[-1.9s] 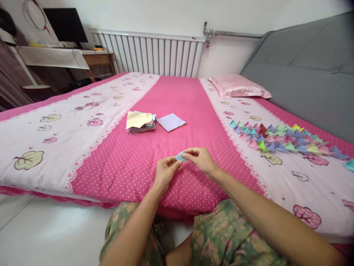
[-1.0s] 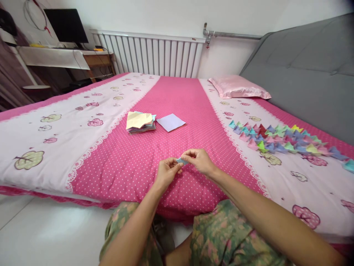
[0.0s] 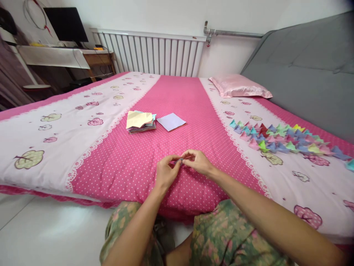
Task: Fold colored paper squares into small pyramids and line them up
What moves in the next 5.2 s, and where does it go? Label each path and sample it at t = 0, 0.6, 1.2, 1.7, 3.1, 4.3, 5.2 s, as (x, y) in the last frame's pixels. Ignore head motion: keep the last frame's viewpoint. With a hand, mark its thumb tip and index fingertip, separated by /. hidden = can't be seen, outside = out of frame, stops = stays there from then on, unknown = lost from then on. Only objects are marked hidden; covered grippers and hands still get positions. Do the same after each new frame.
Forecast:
left hand: (181, 161)/(182, 158) (180, 162)/(182, 160) (174, 161)/(177, 159) (173, 162)/(177, 160) (178, 161)/(178, 162) (177, 162)/(177, 162) (174, 160)/(173, 162)

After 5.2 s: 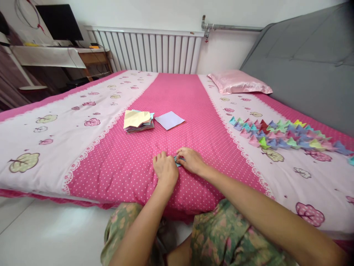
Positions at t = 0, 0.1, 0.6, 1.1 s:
left hand: (173, 160)/(172, 161) (173, 159)/(173, 161) (171, 158)/(173, 161) (172, 156)/(175, 154)

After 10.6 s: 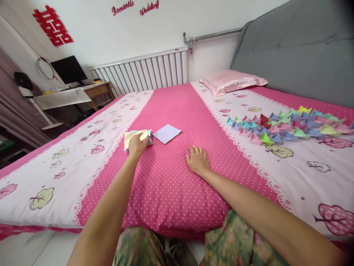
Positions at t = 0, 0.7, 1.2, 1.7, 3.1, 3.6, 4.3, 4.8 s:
pale yellow paper square: (134, 137) (135, 136) (172, 162) (187, 170) (189, 171) (188, 162) stops
left hand: (147, 138)/(143, 133) (137, 136)/(139, 137) (181, 165)/(183, 155) (204, 184)/(208, 175) (168, 166)/(160, 159) (166, 160)/(162, 149) (188, 174)/(187, 160) (189, 173)/(182, 159)
right hand: (188, 154)/(190, 149) (188, 154)/(190, 150) (194, 150)/(191, 147) (199, 142)/(197, 139) (190, 159)/(194, 148) (196, 153)/(196, 148) (173, 169)/(173, 159) (180, 161)/(181, 153)

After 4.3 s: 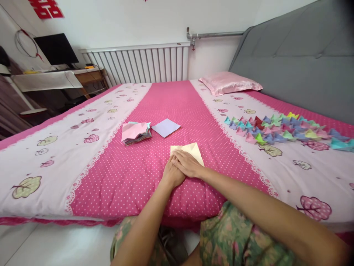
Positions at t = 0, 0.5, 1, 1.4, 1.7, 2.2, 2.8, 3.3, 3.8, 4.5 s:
pale yellow paper square: (187, 155) (185, 157) (184, 158) (186, 157) (186, 156) (179, 152) (176, 157) (178, 162) (183, 169) (186, 171)
left hand: (187, 167)/(186, 154) (188, 166)/(181, 153) (184, 165)/(175, 153) (167, 161)/(172, 152) (170, 161)/(175, 152) (169, 159)/(168, 152) (166, 158)/(166, 156) (172, 160)/(174, 162) (180, 168)/(182, 166) (183, 168)/(182, 164)
right hand: (173, 161)/(173, 152) (179, 155)/(180, 148) (185, 153)/(187, 145) (204, 153)/(199, 143) (196, 153)/(191, 151) (187, 153)/(184, 148) (184, 151)/(182, 150) (183, 152)/(182, 154) (189, 145)/(186, 146) (175, 162)/(175, 163)

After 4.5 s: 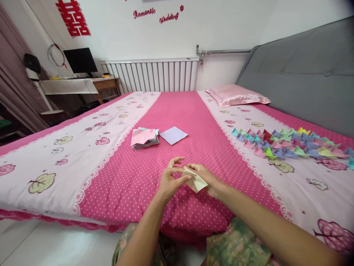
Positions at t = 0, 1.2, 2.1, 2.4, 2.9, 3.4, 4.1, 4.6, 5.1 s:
pale yellow paper square: (195, 180) (186, 177) (189, 166) (187, 165) (187, 170) (186, 169) (183, 160) (176, 164) (179, 165)
left hand: (192, 176)/(191, 172) (184, 167)/(186, 167) (189, 170)/(188, 165) (181, 166)/(182, 165) (184, 170)/(185, 167) (179, 166)/(182, 163) (177, 163)/(170, 156) (182, 166)/(182, 156) (187, 171)/(177, 153)
right hand: (183, 169)/(183, 170) (188, 166)/(185, 167) (195, 156)/(194, 159) (191, 165)/(190, 158) (189, 167)/(187, 167) (191, 164)/(185, 162) (191, 162)/(187, 157) (183, 171)/(182, 162) (182, 175)/(181, 159)

